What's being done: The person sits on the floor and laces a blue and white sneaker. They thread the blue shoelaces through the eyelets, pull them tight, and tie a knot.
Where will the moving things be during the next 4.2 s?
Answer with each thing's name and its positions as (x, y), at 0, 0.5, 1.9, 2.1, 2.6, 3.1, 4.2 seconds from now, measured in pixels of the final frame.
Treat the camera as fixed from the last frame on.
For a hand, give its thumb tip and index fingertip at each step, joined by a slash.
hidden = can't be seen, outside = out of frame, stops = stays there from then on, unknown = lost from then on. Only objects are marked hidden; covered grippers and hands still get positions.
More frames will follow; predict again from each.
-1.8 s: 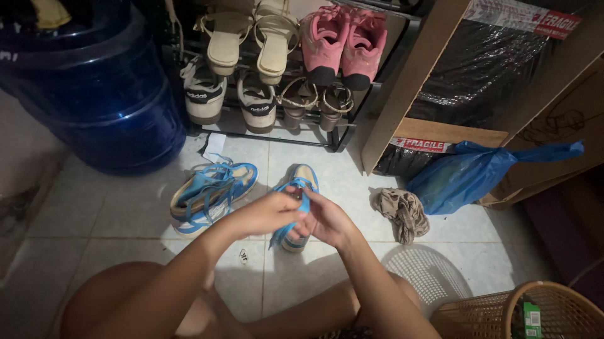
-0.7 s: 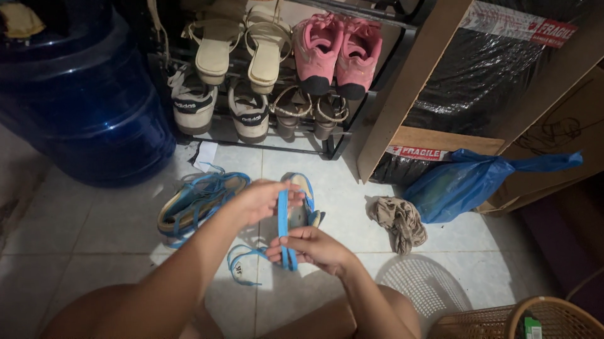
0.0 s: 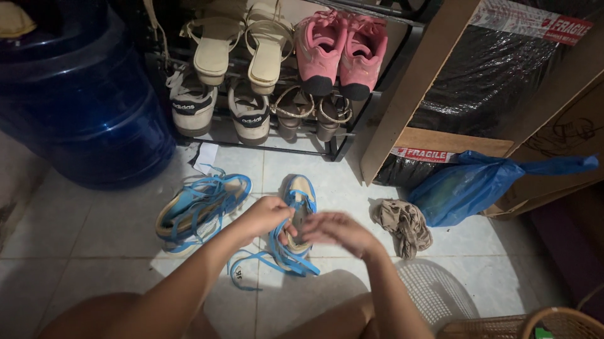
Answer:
blue shoelace: (278, 243) (295, 218) (292, 214) (293, 216) (292, 216) (291, 214) (282, 214)
left hand: (294, 209)/(293, 215) (302, 215)/(299, 221) (287, 208)/(276, 207) (283, 213)/(276, 205) (283, 215)/(275, 207) (284, 216)/(277, 208) (280, 210)/(276, 207)
right hand: (319, 225)/(308, 220) (309, 192)/(309, 189) (319, 217)/(317, 215) (319, 218)/(317, 218) (317, 210)/(319, 211) (315, 206)/(316, 205) (302, 218)/(304, 226)

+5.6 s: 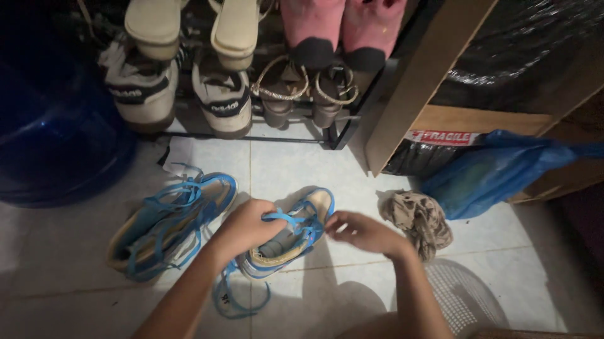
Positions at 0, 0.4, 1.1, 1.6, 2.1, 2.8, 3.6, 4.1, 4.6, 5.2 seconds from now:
blue and white sneaker: (291, 234) (302, 281) (285, 251) (271, 249) (276, 251) outside stops
blue shoelace: (285, 219) (304, 228) (288, 210) (274, 206) (280, 207) (261, 292) (277, 263) (278, 243) (312, 263) (292, 310)
left hand: (283, 221)/(276, 225) (301, 214)/(286, 223) (290, 229)/(278, 244) (266, 208)/(255, 239) (287, 213)/(279, 245) (304, 241)/(323, 248) (286, 272)/(296, 270) (276, 290)/(290, 294) (319, 272)/(349, 264) (354, 256)/(374, 246)
right hand: (331, 236)/(323, 229) (304, 265)/(298, 266) (306, 205)/(300, 203) (293, 207)/(284, 212) (296, 206)/(296, 206) (292, 215)/(280, 211) (286, 253)/(262, 229) (291, 212)/(255, 181) (319, 243)/(320, 214) (314, 274)/(269, 259)

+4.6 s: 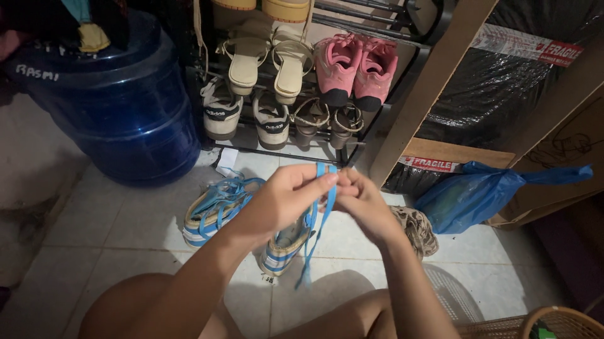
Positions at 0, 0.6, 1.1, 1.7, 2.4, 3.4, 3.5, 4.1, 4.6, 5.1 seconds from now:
blue shoelace: (326, 196) (316, 205) (313, 170) (302, 221) (316, 213) (317, 221) (316, 222) (311, 223) (335, 213) (353, 199)
left hand: (330, 177)/(344, 186) (345, 168)/(355, 176) (328, 100)/(337, 106) (322, 177)/(302, 186) (313, 229)/(319, 243) (319, 244)/(326, 248) (319, 243)/(326, 242) (311, 235)/(317, 251) (309, 199)/(307, 187) (325, 203)/(326, 200)
right hand: (329, 194)/(331, 182) (327, 189)/(305, 188) (303, 217)/(286, 230) (306, 228)/(292, 239) (332, 189)/(315, 189) (326, 184)/(311, 185) (325, 185)/(308, 185) (317, 187)/(303, 190) (335, 181)/(321, 195) (367, 169)/(347, 199)

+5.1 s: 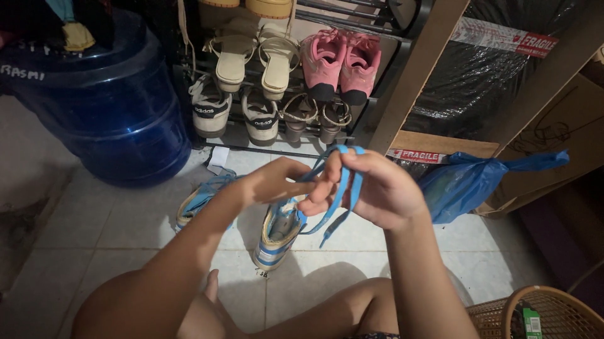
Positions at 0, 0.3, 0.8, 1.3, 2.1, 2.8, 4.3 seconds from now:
blue and white sneaker: (281, 229) (282, 226) (280, 225) (277, 241) (276, 235) (276, 233) (283, 228)
blue shoelace: (342, 184) (347, 166) (297, 179) (314, 200) (296, 185) (294, 190) (303, 209)
left hand: (315, 190)/(316, 188) (293, 201)/(296, 200) (303, 154)/(315, 162) (316, 195)/(337, 206) (307, 177)/(322, 195) (285, 186)/(314, 194) (276, 179)/(283, 185)
right hand: (352, 151)/(333, 180) (395, 159)/(397, 182) (313, 204)/(302, 221) (305, 185)/(292, 189) (308, 185)/(298, 184) (304, 187)/(297, 182) (311, 166)/(300, 167)

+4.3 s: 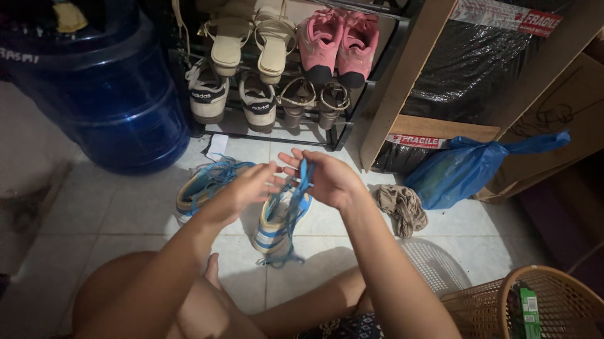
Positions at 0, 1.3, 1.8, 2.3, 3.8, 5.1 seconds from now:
blue shoelace: (299, 193) (302, 167) (287, 176) (299, 203) (273, 185) (264, 179)
left hand: (271, 165)/(279, 172) (303, 140)/(304, 143) (282, 139)/(286, 142) (284, 159)/(282, 205) (247, 140)/(260, 147) (243, 121)/(257, 129)
right hand: (306, 150)/(295, 151) (299, 166)/(280, 184) (295, 191)/(280, 216) (298, 187)/(283, 198) (282, 203)/(276, 229) (295, 207)/(288, 213)

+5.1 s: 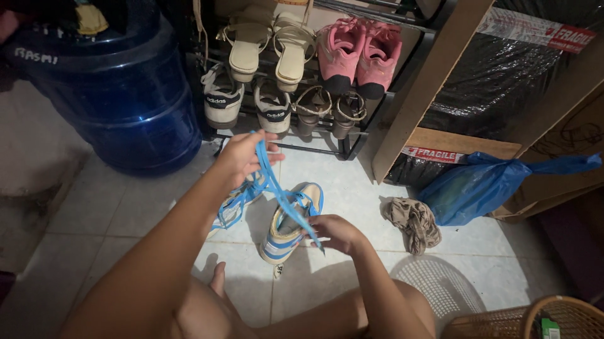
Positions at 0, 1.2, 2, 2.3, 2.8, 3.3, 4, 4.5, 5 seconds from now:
blue and white sneaker: (291, 223) (332, 190) (323, 203) (328, 220) stops
blue shoelace: (278, 191) (295, 157) (343, 132) (364, 173) (359, 161) (356, 190) (364, 182) (363, 193) (357, 179)
left hand: (261, 131)/(274, 140) (304, 158)/(316, 167) (354, 127)/(357, 146) (381, 178)/(383, 175) (346, 185)/(348, 187) (356, 155)/(373, 147) (348, 157)/(364, 147) (360, 176)/(387, 167) (332, 161)/(349, 111)
right hand: (308, 221)/(301, 226) (338, 194)/(335, 198) (345, 169)/(333, 183) (359, 135)/(343, 136) (374, 131)/(368, 127) (376, 152)/(356, 152) (379, 164)/(339, 173) (382, 163)/(340, 174) (387, 137)/(382, 136)

